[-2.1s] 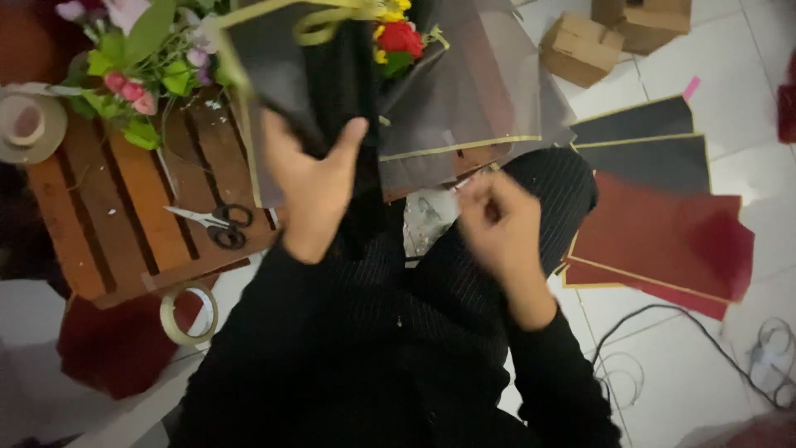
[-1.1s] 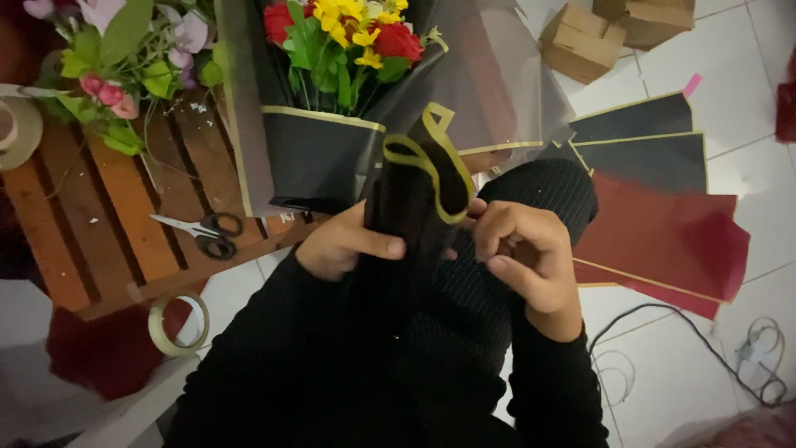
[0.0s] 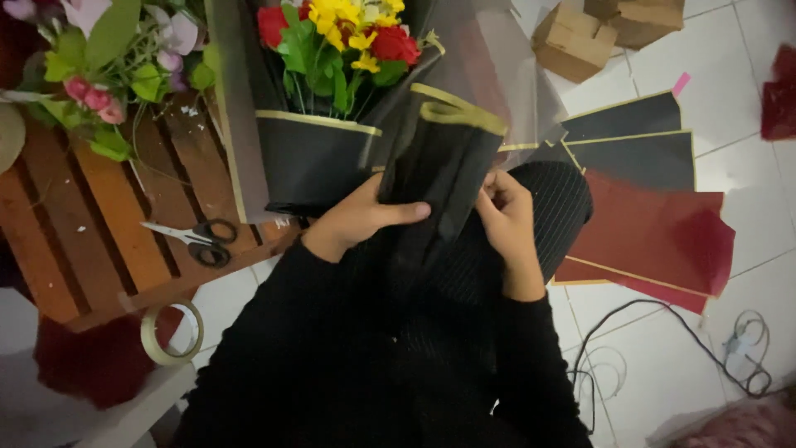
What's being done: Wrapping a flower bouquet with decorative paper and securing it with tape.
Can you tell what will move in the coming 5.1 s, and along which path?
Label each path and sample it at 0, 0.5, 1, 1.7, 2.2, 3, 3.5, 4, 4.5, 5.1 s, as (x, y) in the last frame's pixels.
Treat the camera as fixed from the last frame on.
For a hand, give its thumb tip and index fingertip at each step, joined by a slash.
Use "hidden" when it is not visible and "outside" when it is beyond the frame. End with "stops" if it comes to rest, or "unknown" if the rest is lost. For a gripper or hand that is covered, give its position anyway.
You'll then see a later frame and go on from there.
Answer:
black gold-edged wrapping sheet: (435, 184) (394, 171) (370, 209) (367, 204) (360, 201) (338, 191) (326, 186) (325, 191) stops
left hand: (432, 209)/(441, 171) (400, 193)/(403, 156) (386, 232)/(355, 165) (320, 236)/(312, 197) (328, 228)/(327, 204) (329, 208)/(316, 190) (311, 197)/(294, 188) (290, 198)/(246, 165) (297, 188)/(283, 175) (305, 182)/(285, 178)
right hand: (473, 183)/(475, 194) (469, 176)/(473, 193) (393, 243)/(396, 223) (392, 233)/(390, 251) (377, 225)/(384, 243) (354, 202)/(351, 199) (359, 195)/(347, 190) (335, 195)/(353, 165) (335, 202)/(365, 177) (359, 191)/(366, 199)

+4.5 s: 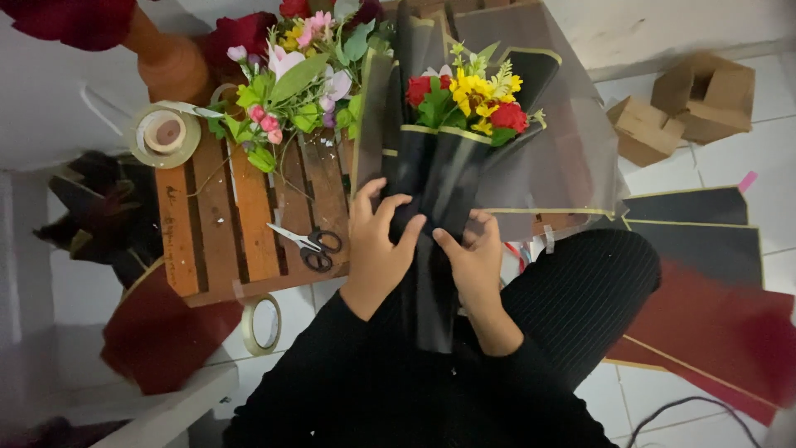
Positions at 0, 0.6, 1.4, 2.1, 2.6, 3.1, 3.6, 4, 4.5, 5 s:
black gold-edged wrapping sheet: (435, 224) (430, 225) (438, 227) (445, 234) (429, 247) (437, 259) (439, 357) (426, 389) (429, 326) (428, 295)
left hand: (419, 212)/(408, 200) (421, 209)/(405, 203) (430, 213)/(419, 208) (433, 223)/(440, 218) (418, 264)/(390, 235) (422, 283)/(417, 253) (402, 299)/(418, 290) (407, 375)/(416, 378) (410, 345)/(405, 330) (409, 328)/(397, 304)
right hand: (438, 231)/(464, 214) (453, 226)/(455, 235) (440, 235)/(438, 195) (451, 242)/(463, 238) (453, 264)/(458, 266) (455, 281)/(460, 263) (466, 314)/(470, 290) (437, 394)/(420, 384) (431, 343)/(440, 342) (433, 315)/(435, 309)

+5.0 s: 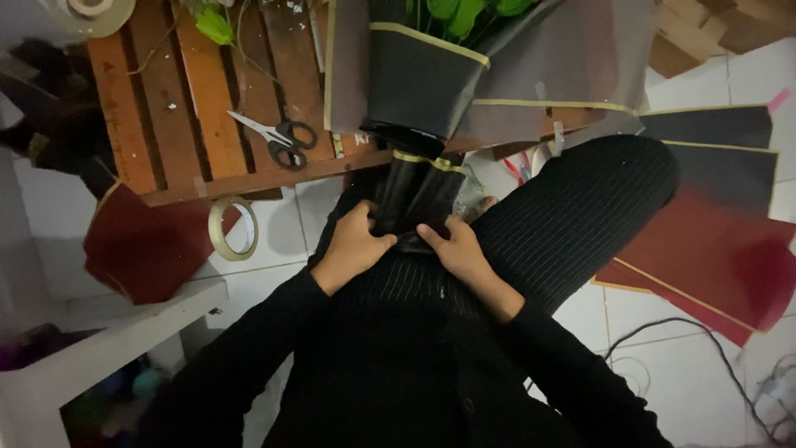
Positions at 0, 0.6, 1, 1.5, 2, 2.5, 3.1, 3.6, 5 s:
black gold-edged wrapping sheet: (417, 203) (517, 229) (525, 201) (499, 170) (449, 35) (439, 38) stops
strip of clear tape: (557, 136) (557, 136) (557, 136) (557, 136) (557, 136) (557, 136) (557, 136) (557, 136) (580, 139)
left hand: (395, 235)/(383, 211) (483, 267)/(467, 227) (493, 228)/(494, 224) (475, 199)/(470, 190) (409, 45)/(387, 14) (381, 34)/(384, 53) (428, 93)/(441, 40) (433, 102)/(444, 42) (437, 127)/(461, 81)
right hand: (422, 225)/(425, 221) (512, 264)/(547, 246) (525, 224)/(516, 218) (506, 195)/(491, 192) (467, 76)/(467, 78) (470, 69)/(509, 34) (458, 66)/(455, 39) (466, 70)/(459, 38) (587, 136)/(604, 135)

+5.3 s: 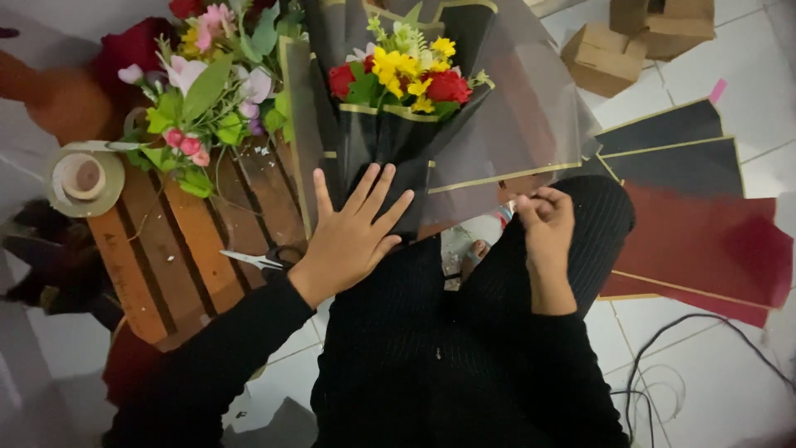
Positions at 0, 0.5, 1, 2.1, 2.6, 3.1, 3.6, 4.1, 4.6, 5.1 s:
black gold-edged wrapping sheet: (386, 162) (383, 160) (384, 161) (390, 162) (383, 161) (363, 165) (352, 169) (346, 175) (351, 163) (375, 144)
strip of clear tape: (520, 199) (419, 195) (423, 192) (426, 198) hidden hidden hidden hidden hidden hidden
left hand: (402, 235)/(415, 193) (404, 235)/(415, 193) (402, 233)/(416, 193) (402, 235)/(418, 195) (371, 221)/(374, 198) (180, 364)/(174, 360) (215, 349)/(202, 343) (334, 277)/(338, 244) (362, 245)/(360, 231) (364, 222)/(357, 204)
right hand: (521, 198)/(539, 191) (422, 193)/(433, 141) (420, 193)/(454, 135) (437, 224)/(433, 179) (393, 220)/(362, 184) (382, 218)/(351, 188) (375, 225)/(348, 191) (369, 219)/(351, 190) (311, 229)/(309, 222) (229, 206)/(224, 180)

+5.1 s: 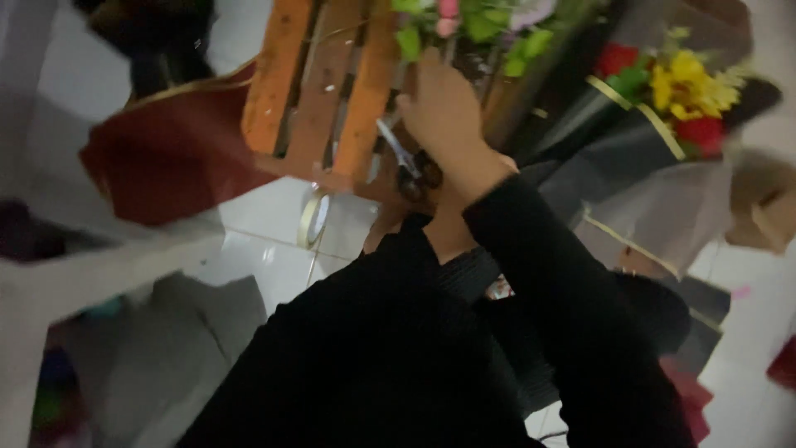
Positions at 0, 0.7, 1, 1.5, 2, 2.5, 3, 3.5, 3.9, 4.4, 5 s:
black gold-edged wrapping sheet: (597, 156) (596, 173) (608, 159) (569, 201) (577, 194) (571, 208) (600, 173) (606, 174) (602, 166) (600, 172) (604, 176)
black-handled scissors: (408, 162) (339, 160) (392, 160) (464, 83) (522, 107) (561, 183) (587, 206) (620, 236) (605, 245) (575, 242) (542, 242)
strip of clear tape: hidden (382, 151) (414, 140) hidden hidden hidden (676, 227) (675, 244) (665, 253) (663, 259) hidden
left hand: (517, 207)/(524, 188) (514, 198)/(535, 200) (520, 206)/(523, 204) (528, 203)/(538, 219) (545, 212)/(548, 216) (553, 217)/(547, 201) (577, 218)/(558, 219) (582, 216)/(566, 184) (562, 214)/(574, 191) (554, 222)/(559, 235) (530, 222)/(533, 230)
right hand: (407, 97)/(424, 71) (393, 136)/(391, 114) (406, 123)/(399, 107) (507, 19)/outside (576, 22)/outside (610, 160)/(631, 130) (711, 215)/(770, 190) (692, 240)/(751, 208) (682, 249)/(717, 217) (689, 251)/(712, 230) (723, 207)/outside

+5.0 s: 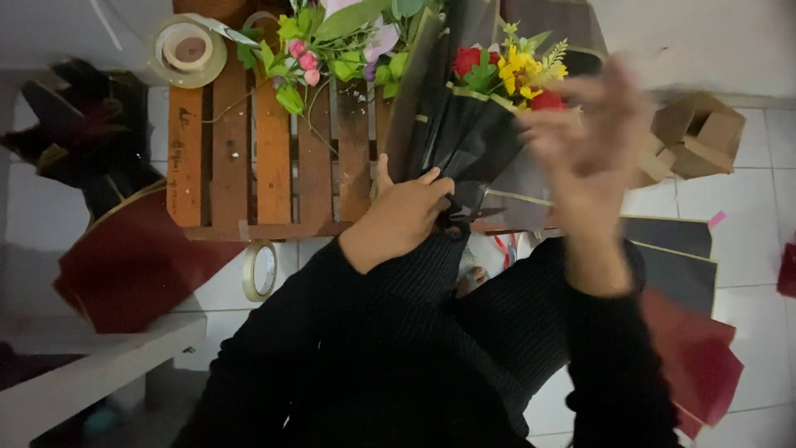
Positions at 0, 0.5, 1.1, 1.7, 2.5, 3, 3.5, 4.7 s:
black gold-edged wrapping sheet: (479, 143) (463, 136) (463, 136) (463, 136) (470, 137) (477, 133) (484, 148) (460, 194)
wrapped red and yellow flower bouquet: (500, 87) (500, 87) (500, 87) (500, 87) (500, 87) (518, 83) (532, 91) (519, 121)
black-handled scissors: (465, 218) (431, 229) (318, 143) stops
strip of clear tape: hidden hidden (421, 140) (426, 140) (427, 144) (444, 141) hidden hidden
left hand: (435, 202)/(441, 207) (421, 208)/(430, 210) (393, 151)/(386, 143) (416, 137)/(412, 146) (408, 145)/(412, 146) (438, 147)/(413, 135) (466, 156)/(431, 146) (475, 215)/(433, 137)
right hand: (532, 131)/(617, 62) (446, 140)/(475, 86) (443, 136)/(468, 92) (439, 137)/(465, 107) (446, 141)/(450, 116) (489, 153)/(485, 128) (491, 158)/(517, 160) (491, 188)/(516, 156)

